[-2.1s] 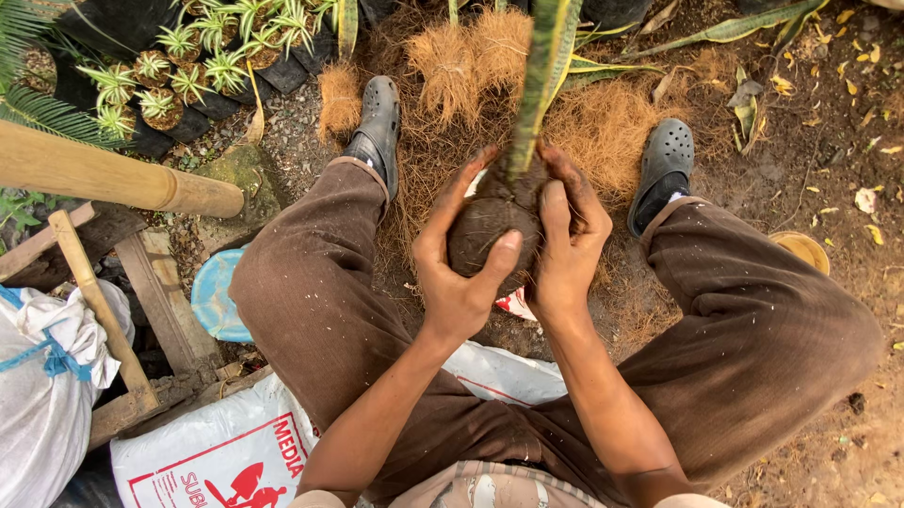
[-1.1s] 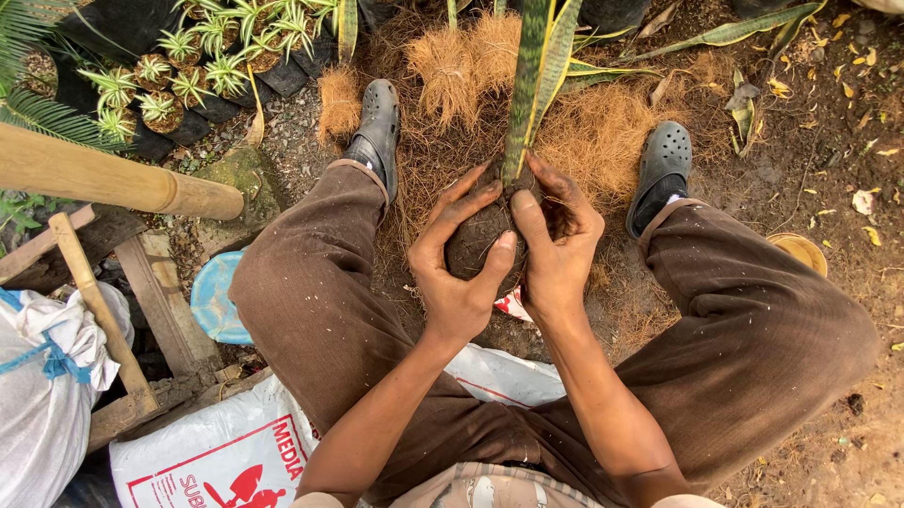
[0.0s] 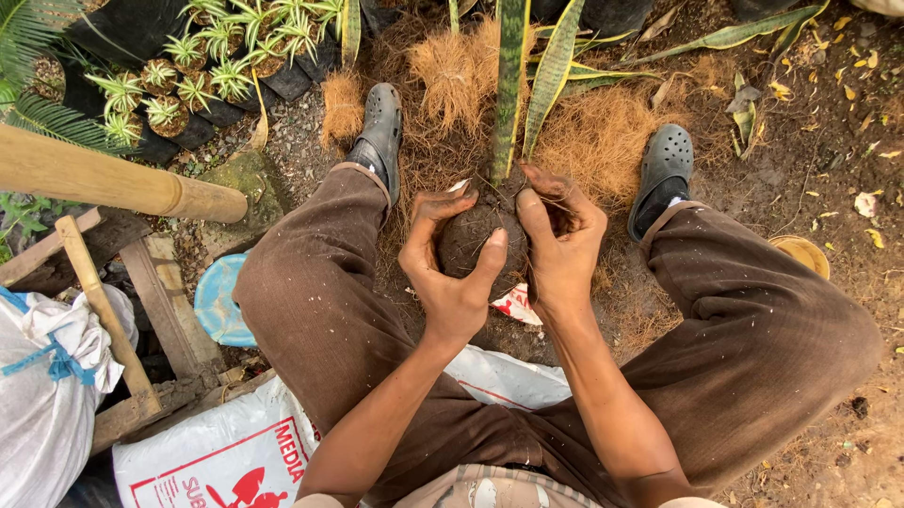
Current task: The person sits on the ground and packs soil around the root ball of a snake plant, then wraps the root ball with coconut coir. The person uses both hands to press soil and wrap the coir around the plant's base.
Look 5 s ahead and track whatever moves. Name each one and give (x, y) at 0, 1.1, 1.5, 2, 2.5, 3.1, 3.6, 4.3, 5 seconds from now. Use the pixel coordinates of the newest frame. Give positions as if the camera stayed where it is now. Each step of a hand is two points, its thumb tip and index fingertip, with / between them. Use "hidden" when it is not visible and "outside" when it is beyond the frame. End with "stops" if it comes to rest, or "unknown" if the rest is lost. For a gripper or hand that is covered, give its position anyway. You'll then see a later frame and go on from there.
snake plant with soil root ball: (487, 226) (486, 220) (483, 226) (480, 233) (480, 250) (490, 245) (493, 218) (509, 232) (505, 234)
left hand: (500, 234)/(476, 204) (487, 230)/(467, 174) (467, 231)/(465, 185) (442, 243)/(461, 193) (433, 245)/(492, 213) (438, 225)/(518, 217) (479, 227)/(469, 160) (470, 256)/(487, 156) (461, 230)/(488, 171)
right hand: (522, 192)/(524, 178) (537, 192)/(531, 153) (522, 207)/(528, 189) (524, 223)/(525, 194) (522, 268)/(535, 225) (523, 246)/(545, 200) (558, 216)/(567, 145) (602, 227)/(551, 172) (515, 218)/(496, 212)

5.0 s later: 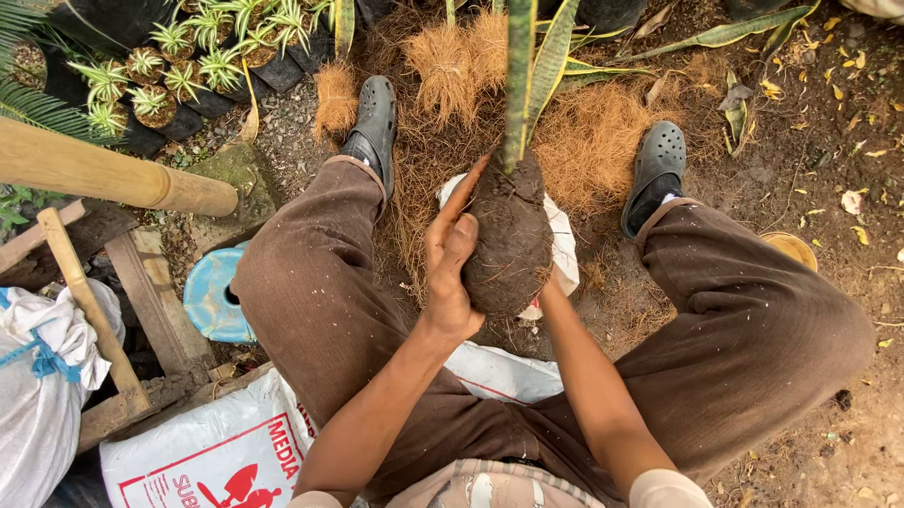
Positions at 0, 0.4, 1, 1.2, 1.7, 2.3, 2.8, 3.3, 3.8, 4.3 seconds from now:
snake plant with soil root ball: (508, 229) (508, 227) (484, 218) (486, 224) (484, 216) (482, 221) (481, 223) stops
left hand: (466, 224)/(490, 165) (459, 223)/(485, 160) (439, 217)/(462, 158) (445, 218)/(464, 162) (444, 216)/(463, 155) (440, 215)/(457, 158) (439, 216)/(456, 162) (444, 219)/(459, 161) stops
right hand: (511, 213)/(492, 206) (492, 238)/(478, 228) (490, 241)/(484, 223) (484, 243)/(481, 222) (484, 245)/(480, 225) (479, 249)/(476, 227) (497, 247)/(486, 236) (497, 242)/(485, 232) (490, 247)/(481, 232) (491, 271)/(498, 248)

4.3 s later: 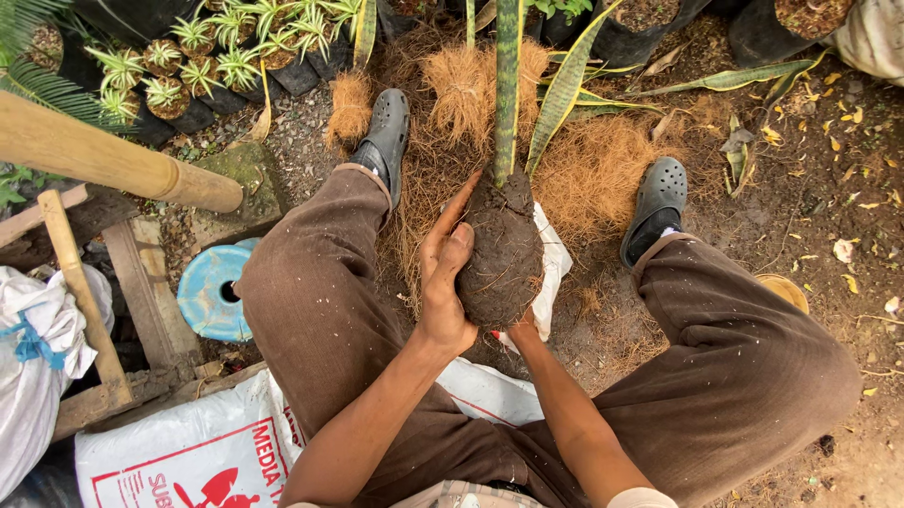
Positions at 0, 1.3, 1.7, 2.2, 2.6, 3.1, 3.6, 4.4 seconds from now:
right hand: (490, 284)/(499, 261) (497, 253)/(482, 247) stops

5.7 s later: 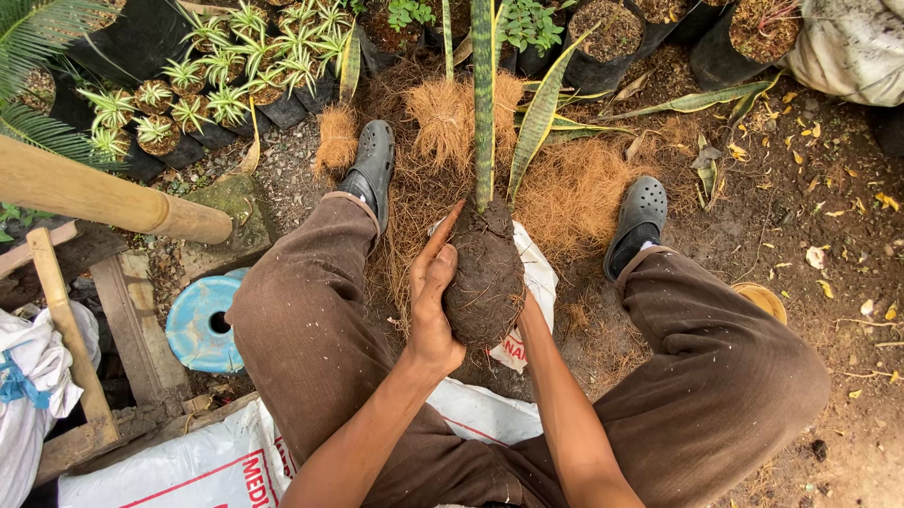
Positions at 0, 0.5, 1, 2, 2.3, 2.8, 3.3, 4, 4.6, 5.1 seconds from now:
snake plant with soil root ball: (484, 267) (483, 264) (487, 268) (509, 263) (521, 269) (519, 272) (509, 272) (516, 276) (528, 286) (528, 238)
left hand: (448, 253)/(466, 205) (448, 249)/(466, 202) (469, 265)/(473, 208) (525, 289)/(495, 217) (543, 299)/(510, 221) (540, 299)/(510, 228) (527, 300)/(492, 226) (532, 300)/(500, 218) (546, 312)/(509, 219) (546, 263)/(512, 180)

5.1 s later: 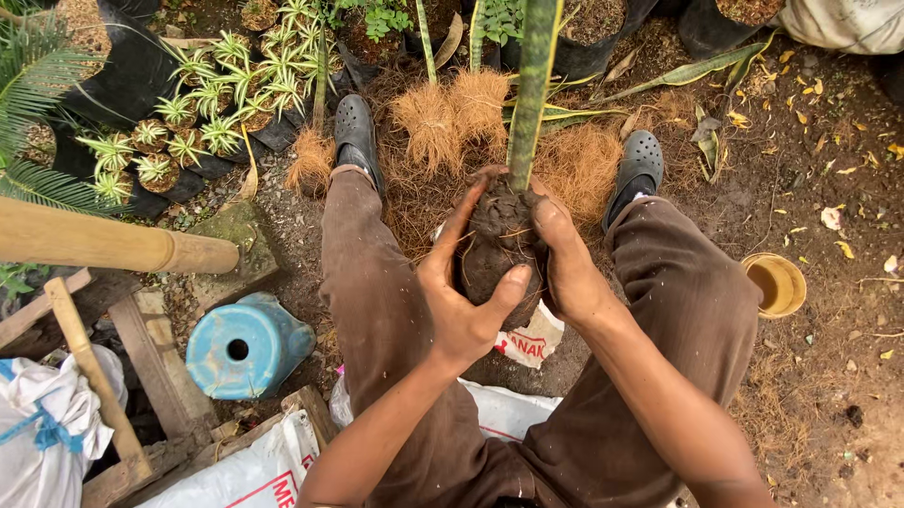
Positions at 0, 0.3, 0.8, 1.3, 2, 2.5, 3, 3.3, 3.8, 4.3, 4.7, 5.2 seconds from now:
snake plant with soil root ball: (503, 243) (501, 233) (521, 223) (526, 220) (512, 228) (514, 229) (528, 213) (580, 182) (659, 152) (635, 147) (596, 170) (563, 178)
left hand: (521, 268)/(480, 185) (518, 258)/(480, 185) (504, 226)/(482, 164) (425, 163)/(473, 156) (506, 181)/(511, 162) (486, 177)/(508, 162) (493, 160)/(527, 147) (555, 127)/(586, 120) (643, 90)/(664, 81) (619, 85)/(633, 85) (581, 106)/(606, 102) (545, 112)/(578, 108)
right hand: (540, 200)/(489, 175) (546, 205)/(500, 187) (562, 176)/(503, 192) (568, 159)/(505, 181) (532, 178)/(504, 194) (543, 171)/(499, 187) (568, 158)/(517, 182) (639, 127)/(570, 141) (731, 114)/(660, 103) (688, 104)/(627, 113) (651, 115)/(589, 127) (607, 124)/(561, 132)

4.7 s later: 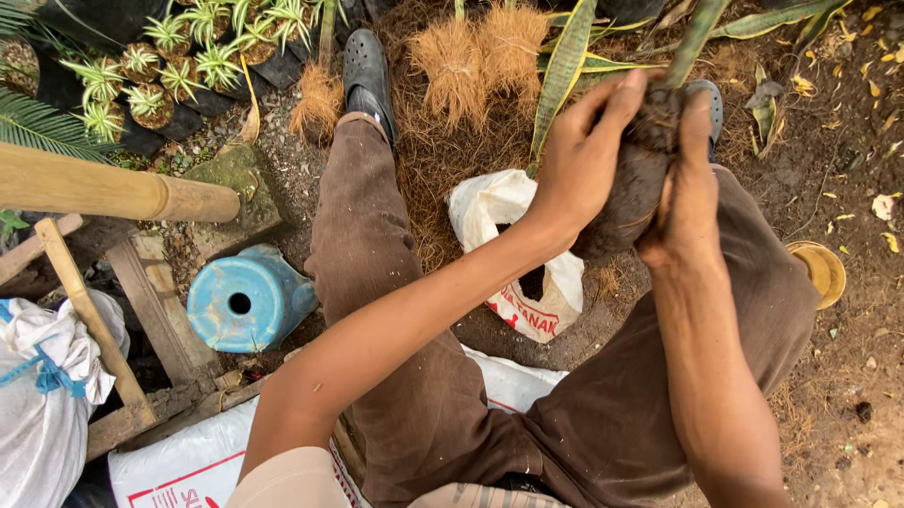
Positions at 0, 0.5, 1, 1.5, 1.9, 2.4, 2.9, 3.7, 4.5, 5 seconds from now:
snake plant with soil root ball: (636, 162) (597, 167) (583, 172) (586, 176) (576, 180) (584, 173) (584, 176) (563, 189) stops
left hand: (631, 88)/(656, 83) (587, 91)/(623, 88) (569, 94)/(593, 91) (588, 106)/(602, 95) (599, 132)/(600, 112) (592, 112)/(601, 106) (597, 111)/(598, 101) (543, 123)/(575, 116) (532, 128)/(569, 127) (525, 125)/(563, 117)
right hand: (711, 105)/(632, 111) (657, 111)/(599, 114) (650, 115)/(587, 116) (643, 111)/(588, 111) (633, 118)/(587, 114) (620, 115)/(586, 113) (626, 116)/(587, 112) (603, 134)/(572, 126) (593, 146)/(567, 131) (613, 139)/(559, 138)

